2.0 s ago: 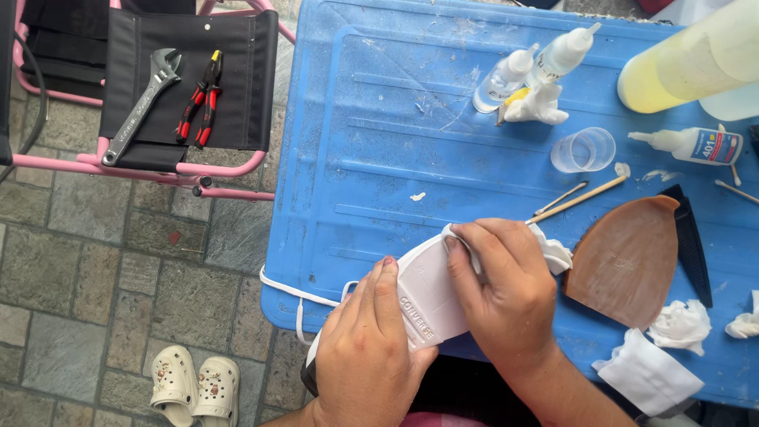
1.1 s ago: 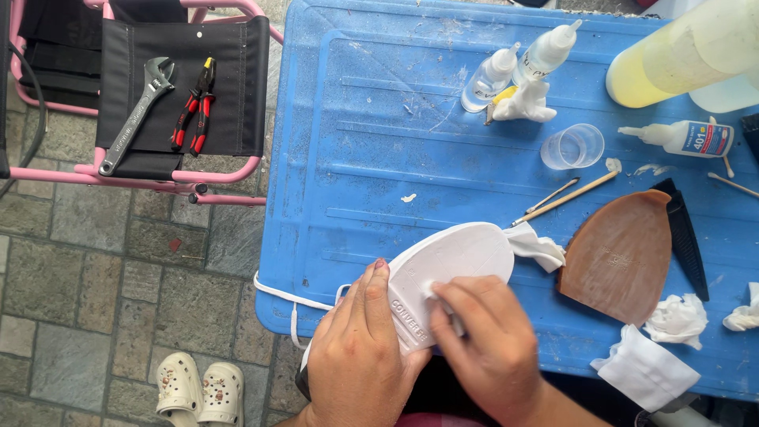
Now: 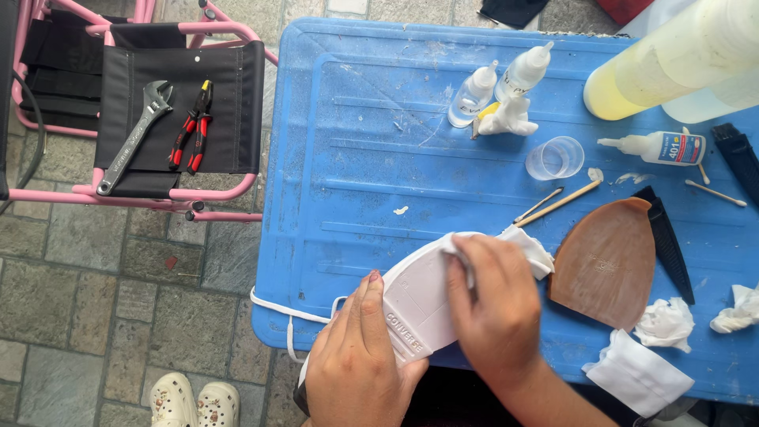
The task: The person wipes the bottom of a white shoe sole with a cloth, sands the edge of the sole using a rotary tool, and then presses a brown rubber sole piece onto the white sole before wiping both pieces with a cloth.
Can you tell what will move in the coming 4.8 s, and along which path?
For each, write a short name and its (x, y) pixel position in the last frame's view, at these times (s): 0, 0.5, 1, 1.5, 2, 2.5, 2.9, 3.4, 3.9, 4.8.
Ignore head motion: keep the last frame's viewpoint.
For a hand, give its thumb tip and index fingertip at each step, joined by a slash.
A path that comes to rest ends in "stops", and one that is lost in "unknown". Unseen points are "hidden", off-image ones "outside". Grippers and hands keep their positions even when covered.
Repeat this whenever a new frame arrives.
black Converse sneaker with white sole: (403, 320) (401, 318) (399, 319) (400, 317) (397, 317) (395, 321) (396, 322) (380, 320) (377, 322) (363, 283)
small white wiping cloth: (455, 248) (414, 317) (466, 311) (468, 313) (506, 261) (494, 250) (424, 259) (466, 258) (489, 271) (501, 262)
left hand: (419, 354)/(373, 278) (420, 345)/(374, 277) (417, 356)/(372, 273) (416, 351)/(371, 269) (418, 359)/(372, 265) (418, 355)/(371, 270) (418, 354)/(371, 275) (392, 364)/(359, 271) (386, 362)/(353, 269) (405, 327)/(381, 265)
right hand: (452, 256)/(460, 238) (424, 339)/(422, 311) (472, 325)/(478, 300) (467, 321)/(474, 302) (505, 268)/(514, 258) (488, 253)/(495, 243) (430, 272)/(432, 248) (463, 262)/(470, 247) (483, 274)/(488, 264) (502, 264)/(495, 252)

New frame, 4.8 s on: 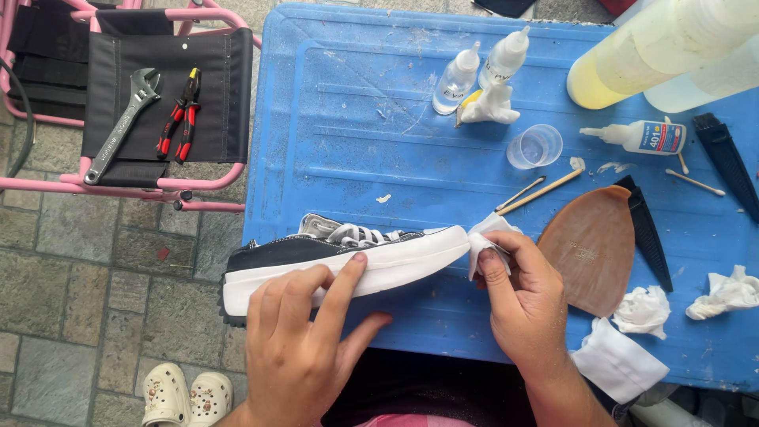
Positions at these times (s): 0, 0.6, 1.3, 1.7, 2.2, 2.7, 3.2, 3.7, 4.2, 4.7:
black Converse sneaker with white sole: (342, 273) (342, 276) (340, 271) (340, 271) (340, 271) (344, 277) (344, 287) (340, 295) stops
small white wiping cloth: (484, 251) (485, 251) (486, 256) (486, 253) (483, 252) (477, 254) (472, 262) (477, 282) (477, 290) (479, 290)
left hand: (385, 317)/(358, 254) (453, 313)/(409, 235) (416, 305)/(366, 241) (433, 304)/(382, 237) (450, 323)/(388, 250) (447, 286)/(396, 217) (440, 296)/(398, 257) (419, 314)/(387, 279) (421, 315)/(387, 284) (426, 323)/(389, 287)
right hand: (485, 254)/(478, 242) (480, 249)/(484, 236) (486, 256)/(486, 243) (483, 255)/(483, 241) (480, 251)/(482, 238) (474, 253)/(473, 240) (475, 266)/(474, 248) (476, 283)/(478, 266) (477, 285)/(476, 271) (472, 293)/(480, 273)

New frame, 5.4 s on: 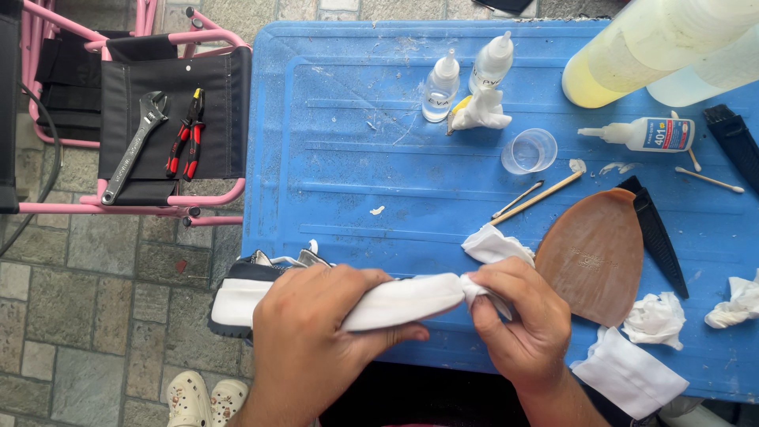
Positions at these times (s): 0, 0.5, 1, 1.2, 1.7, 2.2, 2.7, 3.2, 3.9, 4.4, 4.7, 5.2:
black Converse sneaker with white sole: (336, 299) (331, 287) (333, 280) (334, 280) (351, 292) (352, 304) (350, 312) (359, 310) (359, 311) (362, 307) stops
small white wiping cloth: (479, 292) (473, 282) (473, 271) (472, 270) (459, 263) (409, 261) (355, 276) (357, 283) (445, 232) (393, 247) (436, 244) (449, 289)
left hand: (423, 333)/(384, 284) (424, 268)/(385, 247) (441, 266)/(394, 241) (422, 262)/(399, 226) (338, 336)/(327, 247) (355, 357)/(320, 263) (356, 349)/(324, 270) (358, 349)/(329, 274) (363, 345)/(329, 272) (361, 348)/(327, 270) (357, 341)/(328, 268) (360, 341)/(329, 263)
right hand: (475, 293)/(478, 277) (468, 291)/(470, 270) (463, 275)/(473, 257) (461, 272)/(472, 252) (451, 270)/(460, 248) (411, 271)/(410, 251) (375, 295)/(358, 270) (366, 297)/(363, 277) (442, 235)/(448, 223) (400, 265)/(399, 241) (437, 251)/(442, 237) (452, 305)/(455, 285)

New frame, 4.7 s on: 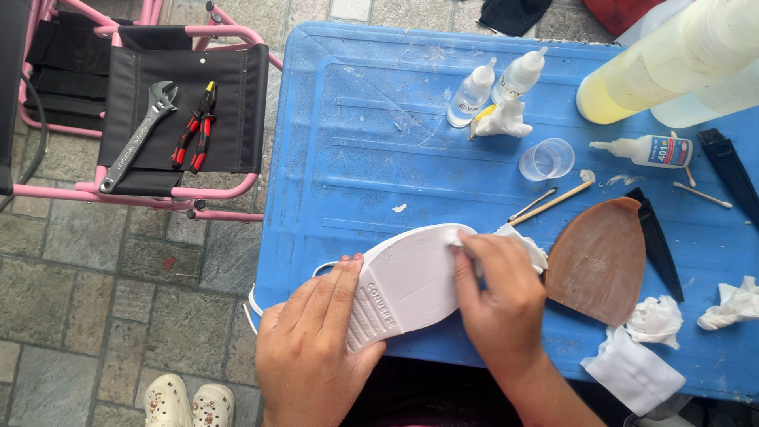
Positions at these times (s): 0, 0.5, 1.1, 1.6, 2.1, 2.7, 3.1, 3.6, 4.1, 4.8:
black Converse sneaker with white sole: (377, 299) (378, 297) (376, 294) (371, 291) (370, 290) (372, 296) (372, 298) (370, 289) (355, 252) (333, 264)
small white wiping cloth: (457, 240) (464, 285) (395, 306) (405, 312) (403, 318) (370, 263) (488, 232) (415, 307) (531, 297) (518, 297)
left hand: (374, 333)/(353, 259) (376, 333)/(353, 254) (375, 336)/(356, 252) (376, 337)/(353, 251) (375, 333)/(353, 247) (376, 335)/(353, 254) (376, 339)/(353, 255) (373, 336)/(349, 246) (340, 275)/(343, 210) (427, 326)/(442, 241)
right hand: (457, 247)/(463, 234) (466, 300)/(472, 280) (401, 323)/(402, 299) (420, 335)/(401, 309) (417, 336)/(401, 310) (380, 280)/(372, 254) (480, 227)/(482, 221) (418, 324)/(418, 302) (543, 306)/(545, 290) (522, 310)/(527, 296)

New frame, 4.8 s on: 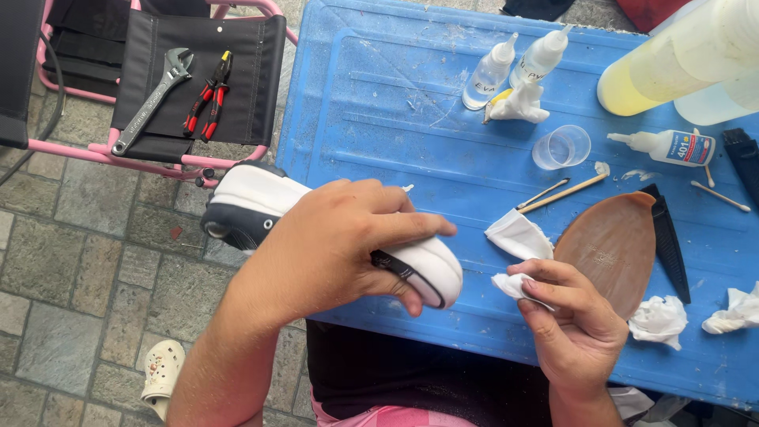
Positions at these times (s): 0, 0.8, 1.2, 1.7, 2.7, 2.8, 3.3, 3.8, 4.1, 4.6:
black Converse sneaker with white sole: (332, 235) (363, 241) (373, 230) (379, 232) (377, 233) (376, 233) (380, 243) (377, 249) (378, 248) (416, 235)
small white wiping cloth: (519, 288) (534, 277) (532, 304) (522, 294) (499, 327) (506, 308) (511, 303) (501, 311) (491, 311) (519, 335)
left hand: (423, 305)/(445, 220) (446, 350)/(477, 238) (470, 323)/(474, 236) (481, 312)/(486, 222) (479, 318)/(480, 231) (478, 315)/(481, 233) (475, 324)/(481, 245) (473, 335)/(480, 250) (475, 340)/(483, 242) (374, 104)/(470, 137)
right hand: (522, 302)/(529, 287) (533, 284)/(548, 271) (522, 306)/(539, 291) (509, 295)/(520, 278) (472, 312)/(492, 302) (484, 293)/(501, 281) (490, 291)/(510, 280) (487, 303)/(505, 289) (476, 310)/(491, 293) (509, 324)/(506, 328)

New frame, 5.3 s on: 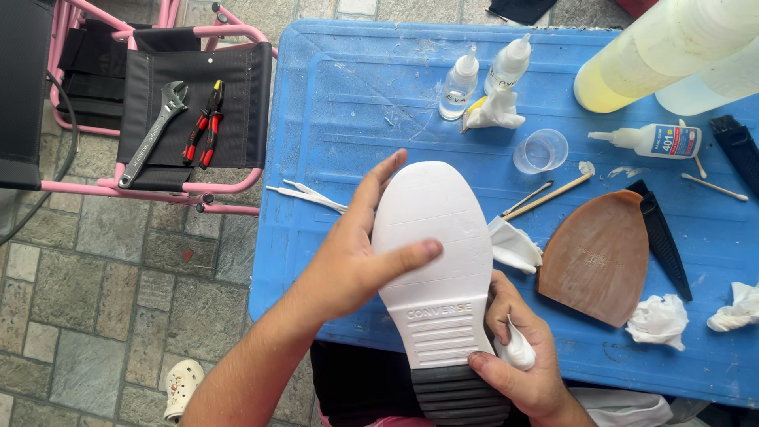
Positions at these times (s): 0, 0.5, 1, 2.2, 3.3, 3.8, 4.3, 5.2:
black Converse sneaker with white sole: (441, 297) (444, 301) (444, 310) (440, 318) (426, 315) (419, 312) (419, 322) (420, 336)
small white wiping cloth: (517, 349) (523, 355) (524, 363) (531, 359) (502, 374) (506, 371) (510, 369) (514, 382)
left hand: (425, 237)/(406, 160) (432, 278)/(402, 165) (403, 286)/(393, 170) (422, 382)/(397, 329) (486, 292)/(441, 173) (471, 232)/(430, 207) (432, 193)/(407, 192) (362, 195)/(377, 173)
right hand: (478, 359)/(502, 344) (485, 362)/(509, 348) (487, 369)/(510, 354) (500, 373)/(517, 357) (457, 377)/(490, 361) (462, 372)/(495, 360) (467, 373)/(499, 358) (468, 378)/(499, 368)

